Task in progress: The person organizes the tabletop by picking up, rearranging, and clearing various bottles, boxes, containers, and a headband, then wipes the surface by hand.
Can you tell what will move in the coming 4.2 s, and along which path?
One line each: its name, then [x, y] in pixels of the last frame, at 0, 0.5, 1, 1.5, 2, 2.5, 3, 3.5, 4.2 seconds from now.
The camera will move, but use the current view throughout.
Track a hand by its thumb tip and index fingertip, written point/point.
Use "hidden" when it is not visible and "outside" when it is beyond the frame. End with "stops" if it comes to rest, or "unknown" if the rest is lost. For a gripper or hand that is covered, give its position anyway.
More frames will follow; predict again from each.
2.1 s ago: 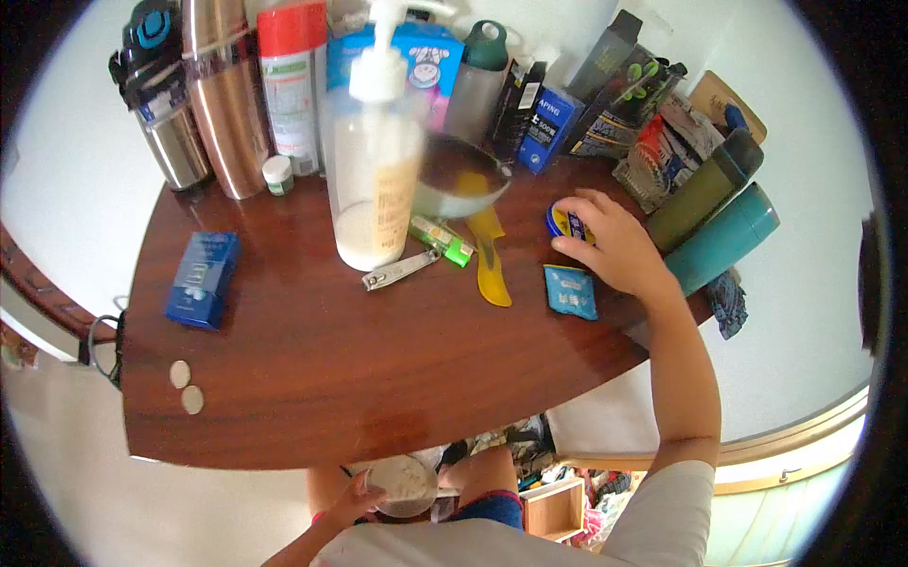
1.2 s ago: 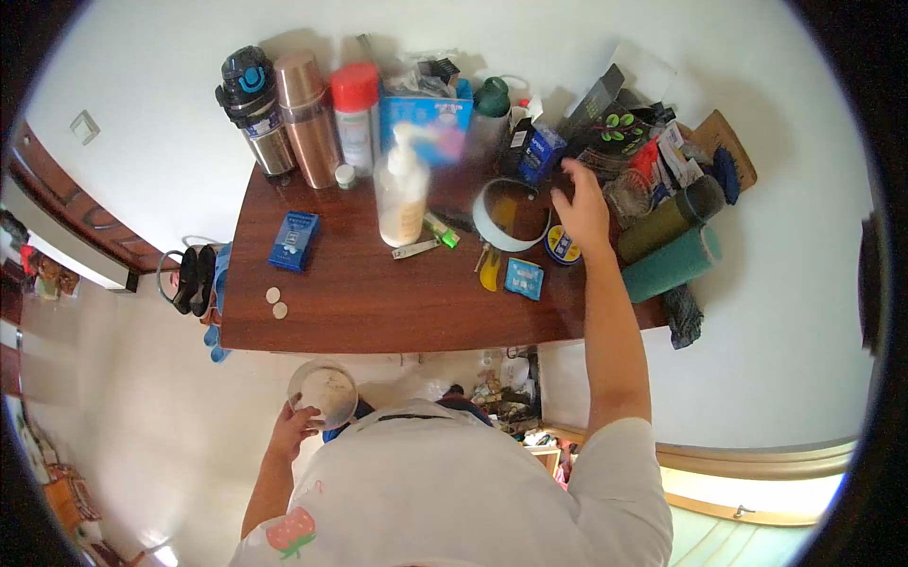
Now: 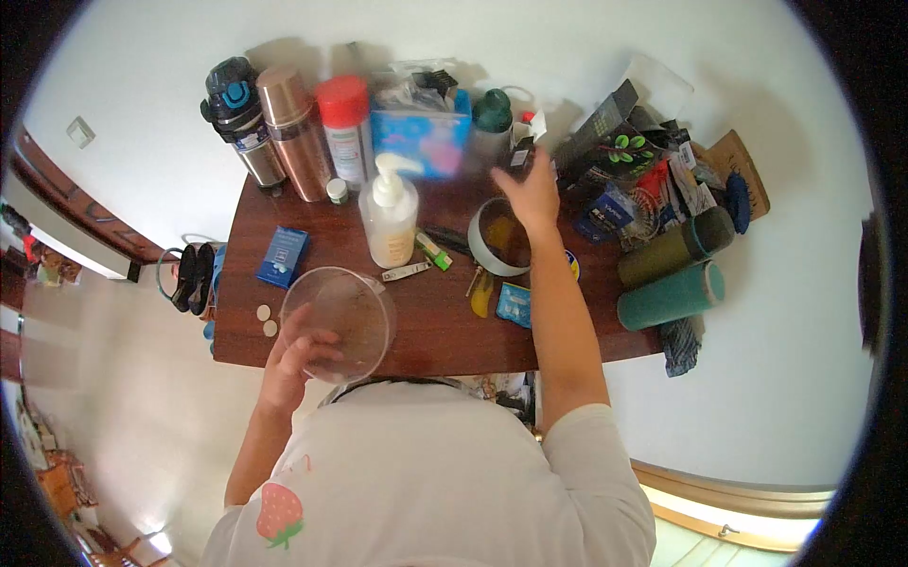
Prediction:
long narrow black carton: [521, 152] [537, 159] [515, 178] [488, 211] [488, 211] [584, 243] [602, 295] stops
small white bottle with red cap: [528, 122] [528, 122] [528, 122] [518, 154] stops
large black box with green leaf print: [613, 139] [613, 139] [613, 139] [613, 139] [613, 139] [613, 139] [613, 139] [614, 140] [648, 117]
right hand: [501, 172]/[530, 154] [527, 179]/[534, 159] [520, 153]/[536, 128] [518, 163]/[523, 140] [526, 179]/[546, 153] [594, 276]/[610, 255] [613, 293]/[638, 275] [626, 153]/[644, 137] [721, 134]/[730, 122]

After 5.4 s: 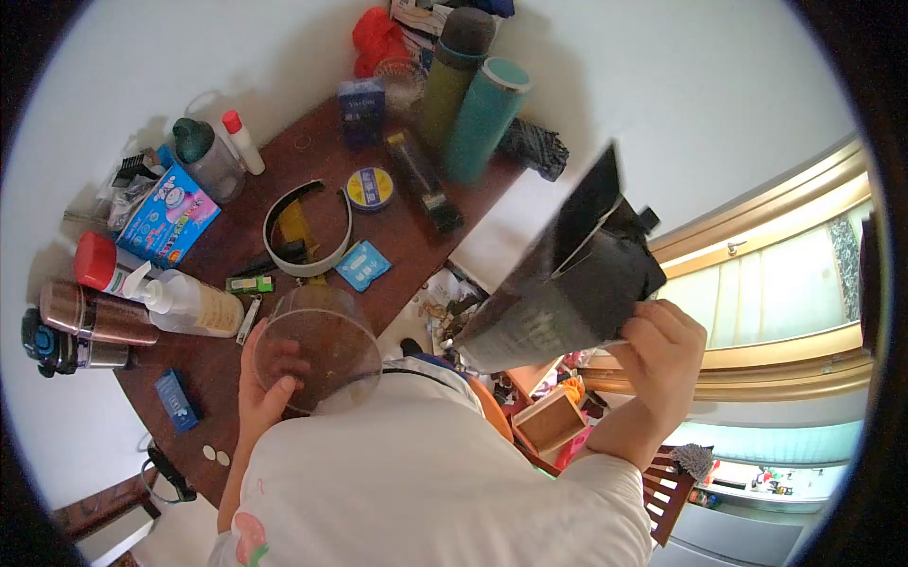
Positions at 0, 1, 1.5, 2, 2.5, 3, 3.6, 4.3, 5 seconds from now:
large black box with green leaf print: [567, 283] [472, 195] [197, 248] [128, 361] [104, 476] outside outside [380, 517] [376, 463]
open KANGFU cardboard box with contents: [426, 20] [426, 20] outside outside outside [26, 331] [174, 555] [290, 508] [293, 469]
left hand: [291, 381]/[264, 322] [451, 369]/[336, 185] [225, 371]/[145, 331] [198, 518]/[187, 483] outside outside outside [383, 532]/[385, 547] [383, 491]/[378, 504]
right hand: [612, 344]/[632, 330] [538, 304]/[595, 271] outside [482, 13]/[481, 3] unknown

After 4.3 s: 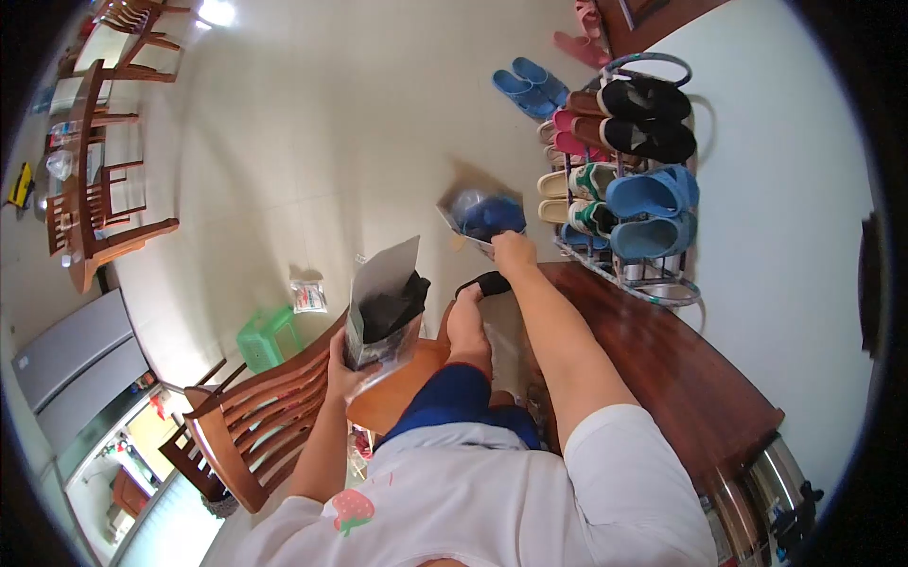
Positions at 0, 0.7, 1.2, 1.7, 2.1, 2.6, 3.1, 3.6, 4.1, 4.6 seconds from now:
large black box with green leaf print: [384, 315] [435, 308] [459, 253] [457, 235] hidden hidden hidden hidden hidden [464, 259]
open KANGFU cardboard box with contents: [481, 215] [495, 199] [498, 202] [498, 202] hidden hidden hidden hidden hidden hidden
bright blue and pink box with contents: [707, 544] [707, 544] [707, 544] [707, 544] [707, 544] [707, 544] [707, 544] [713, 551] hidden [558, 299]
left hand: [381, 368]/[350, 328] [411, 338]/[397, 308] [419, 267]/[406, 232] [420, 331]/[407, 309] [468, 299]/[469, 277] [733, 396]/[751, 383] [692, 543]/[714, 539] [700, 525]/[726, 525] unknown
right hand: [497, 250]/[500, 249] [497, 237]/[498, 227] [478, 242]/[469, 229] [482, 230]/[481, 229] [477, 171]/[476, 165] outside outside outside unknown

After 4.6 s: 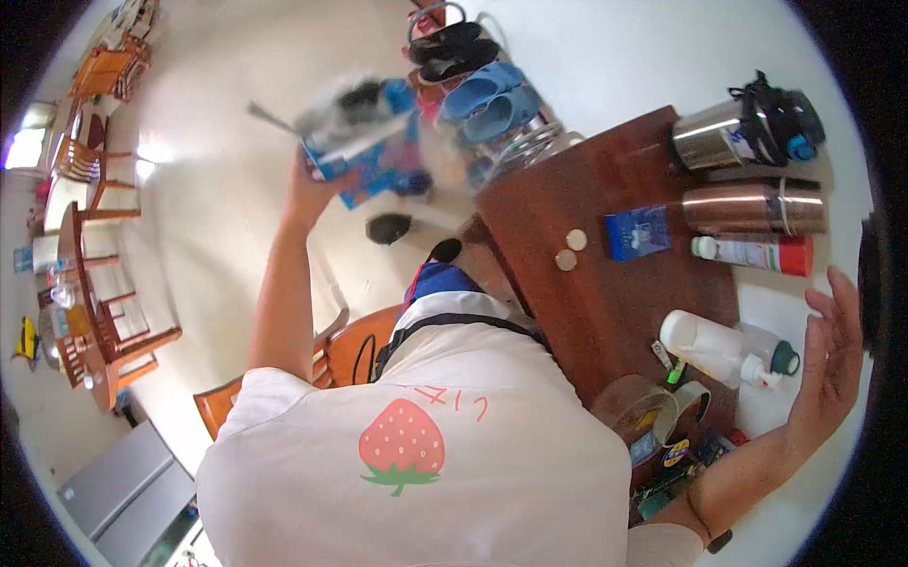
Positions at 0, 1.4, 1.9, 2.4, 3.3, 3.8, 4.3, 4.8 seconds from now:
clear pump bottle: [714, 349] [717, 350] [774, 324] [655, 244] [558, 144] [592, 167] [566, 167] [582, 184]
clear bottle with dark green lid: [763, 352] [763, 352] [763, 352] [763, 352] [761, 296] [679, 340] [673, 344] [673, 344]
tiny green jar with white lid: [701, 247] [701, 247] [701, 247] [701, 247] [701, 247] [701, 247] [700, 251] [740, 262]
left hand: [357, 174]/[329, 136] [682, 373]/[748, 322] [683, 340]/[723, 308] [651, 318]/[676, 253] [586, 220]/[580, 156] [618, 247]/[621, 195] [600, 237]/[598, 180] [596, 246]/[599, 185]
right hand: [818, 329]/[835, 284] [697, 393]/[741, 351] [780, 323]/[784, 325] [729, 352]/[773, 316] [794, 307]/[792, 313] [722, 372]/[735, 361] [702, 254]/[711, 241] [756, 283]/[746, 249]

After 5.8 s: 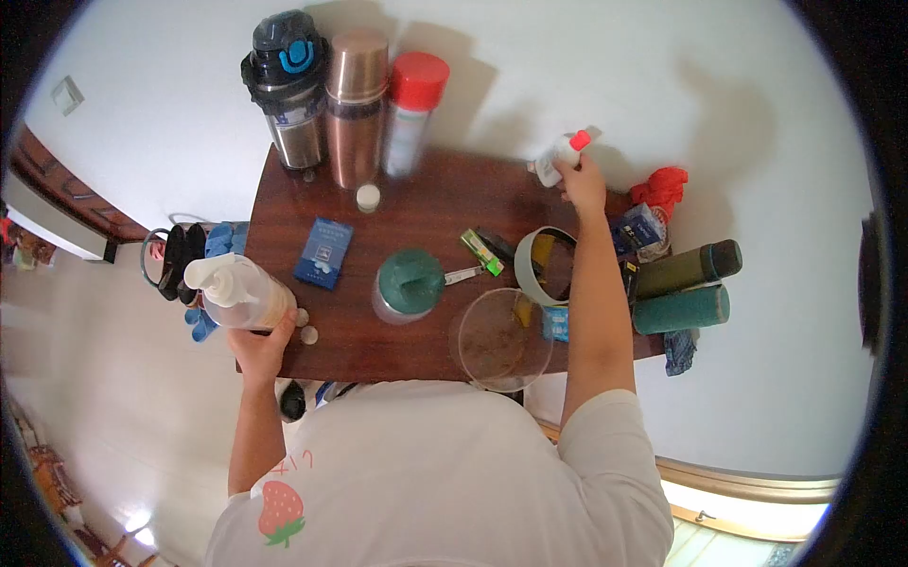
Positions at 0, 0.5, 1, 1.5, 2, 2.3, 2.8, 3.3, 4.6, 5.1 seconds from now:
small dark blue YAMIN box: [636, 228] [636, 228] [636, 228] [636, 228] [636, 228] [612, 207] [557, 163] [477, 141] [485, 137] [485, 137]
small white bottle with red cap: [560, 159] [423, 150] [436, 138] [440, 130] stops
clear pump bottle: [247, 295] [246, 294] [248, 293] [237, 297] [179, 298] [180, 295] [196, 296] [187, 292] [199, 291] [195, 291]
olive green thermos with black cap: [688, 269] [688, 269] [688, 269] [688, 269] [688, 269] [688, 269] [688, 269] [688, 269] [626, 159] [543, 127]
left hand: [291, 310]/[260, 288] [292, 310]/[262, 286] [293, 310]/[260, 286] [283, 312]/[247, 286] [193, 303]/[201, 282] [197, 302]/[201, 281] [231, 301]/[204, 279] [221, 300]/[197, 280] [238, 301]/[200, 281] [232, 302]/[199, 284]
right hand: [552, 161]/[565, 161] [430, 163]/[437, 136] [441, 148]/[452, 131] [440, 146]/[456, 121] [511, 205]/[517, 185] [623, 206]/[643, 189] [565, 170]/[575, 138] [486, 143]/[491, 107] [647, 146]/[680, 106] [547, 111]/[596, 69]

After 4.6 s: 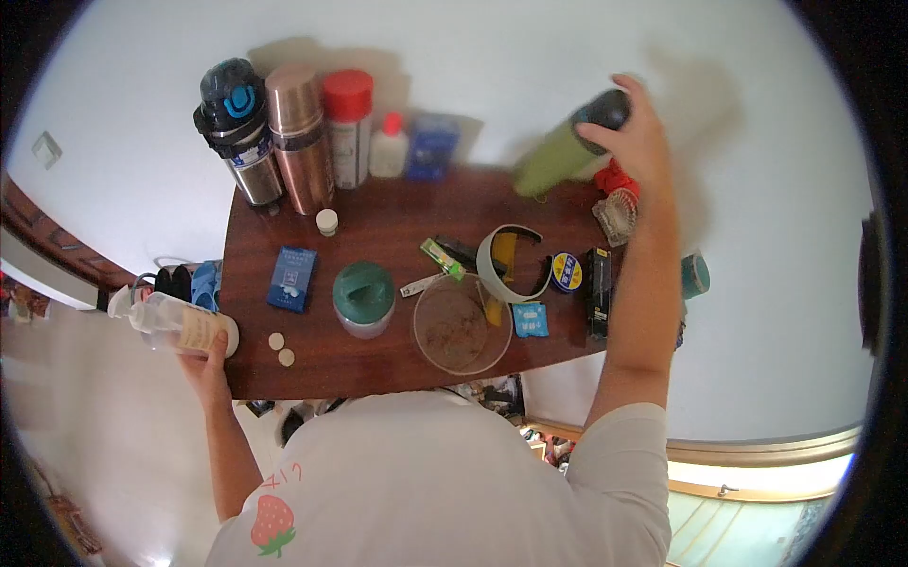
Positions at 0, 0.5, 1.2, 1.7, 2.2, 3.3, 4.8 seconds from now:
olive green thermos with black cap: [570, 145] [485, 129] stops
crumpled red plastic bag: [614, 179] [614, 179] [626, 156] [610, 381] [489, 396] stops
clear glass ashtray: [616, 215] [616, 215] [616, 215] [616, 215] [618, 210] [585, 190] [366, 212]
teal tumbler: [692, 276] [692, 276] [692, 276] [692, 276] [692, 276] [692, 276] [679, 237]
right hand: [584, 127]/[614, 80] [481, 112]/[524, 62] [618, 161]/[631, 156] [643, 364]/[642, 342] [619, 227]/[621, 222] [576, 220]/[587, 198] [657, 231]/[692, 235]

